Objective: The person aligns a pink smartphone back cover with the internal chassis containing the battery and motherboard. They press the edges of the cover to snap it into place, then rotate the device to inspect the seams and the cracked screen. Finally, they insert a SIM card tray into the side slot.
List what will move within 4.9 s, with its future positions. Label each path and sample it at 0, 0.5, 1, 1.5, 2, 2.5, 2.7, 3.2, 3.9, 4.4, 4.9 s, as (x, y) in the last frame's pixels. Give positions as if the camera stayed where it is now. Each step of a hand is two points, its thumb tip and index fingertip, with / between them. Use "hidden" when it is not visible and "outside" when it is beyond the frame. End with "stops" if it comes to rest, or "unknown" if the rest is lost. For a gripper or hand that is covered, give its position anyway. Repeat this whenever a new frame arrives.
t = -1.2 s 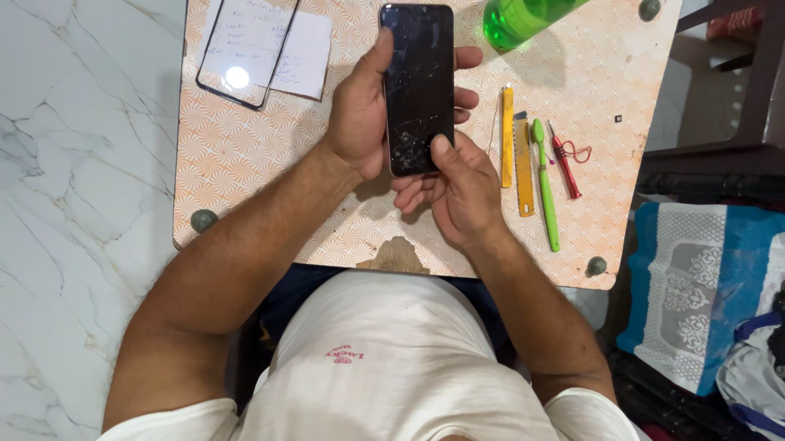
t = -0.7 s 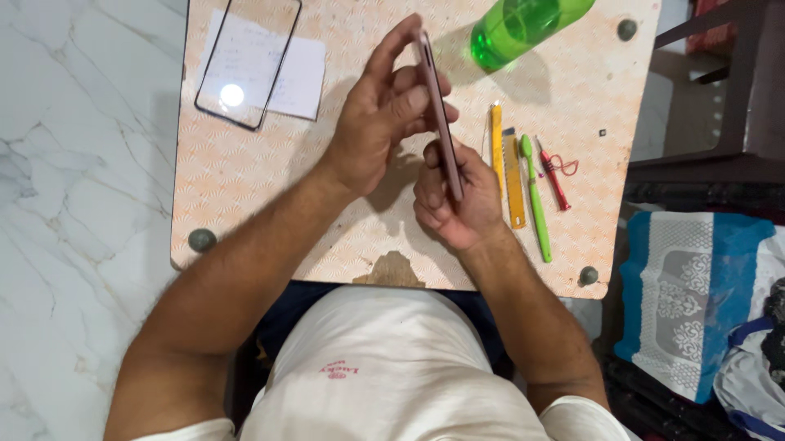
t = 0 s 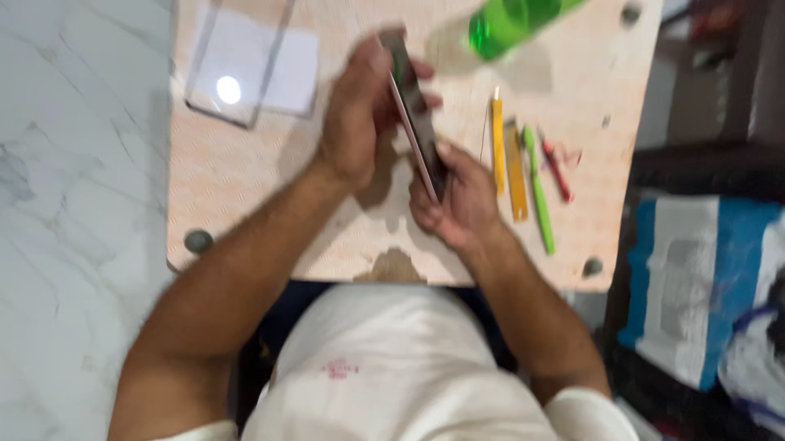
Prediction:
pink smartphone with cracked screen: (413, 116) (445, 151) (465, 169) (466, 172) (466, 170) (484, 192) (484, 190) (473, 191) (457, 193) (456, 191) (453, 181)
small white SIM card tray: hidden hidden (359, 106) (368, 108) (375, 110) (420, 123) (453, 141) (447, 143) (438, 146) (436, 144) (421, 133)
right hand: (446, 139)/(421, 153) (458, 173)/(441, 145) (481, 191)/(455, 167) (484, 192)/(457, 171) (483, 191)/(458, 165) (501, 204)/(474, 172) (508, 190)/(470, 176) (496, 192)/(460, 172) (478, 196)/(440, 169) (472, 195)/(443, 173) (450, 187)/(444, 152)

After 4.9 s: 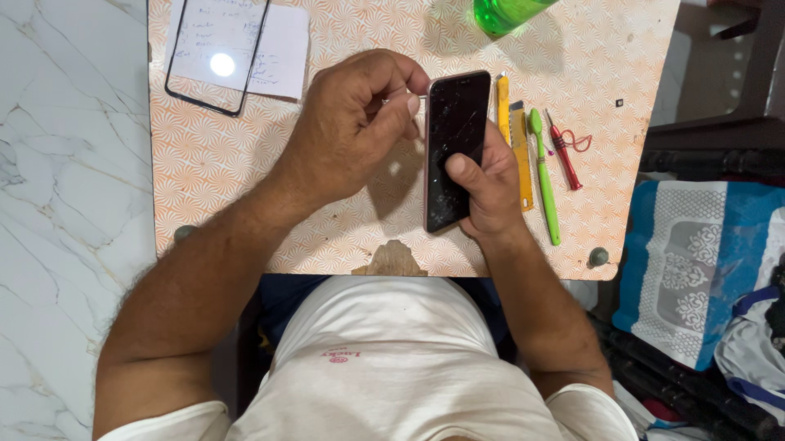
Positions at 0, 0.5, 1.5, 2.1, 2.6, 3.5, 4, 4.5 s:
small white SIM card tray: (418, 99) (412, 96) (417, 91) (403, 100) stops
left hand: (409, 97)/(400, 113) (406, 91)/(392, 112) (411, 86)/(413, 100) (396, 91)/(394, 109) (398, 96)/(394, 112) (396, 96)/(395, 113) (394, 96)/(394, 116) (393, 97)/(390, 117)
right hand: (453, 158)/(446, 117) (441, 156)/(446, 120) (449, 145)/(455, 109) (448, 153)/(455, 115) (444, 157)/(450, 116) (440, 160)/(446, 119) stops

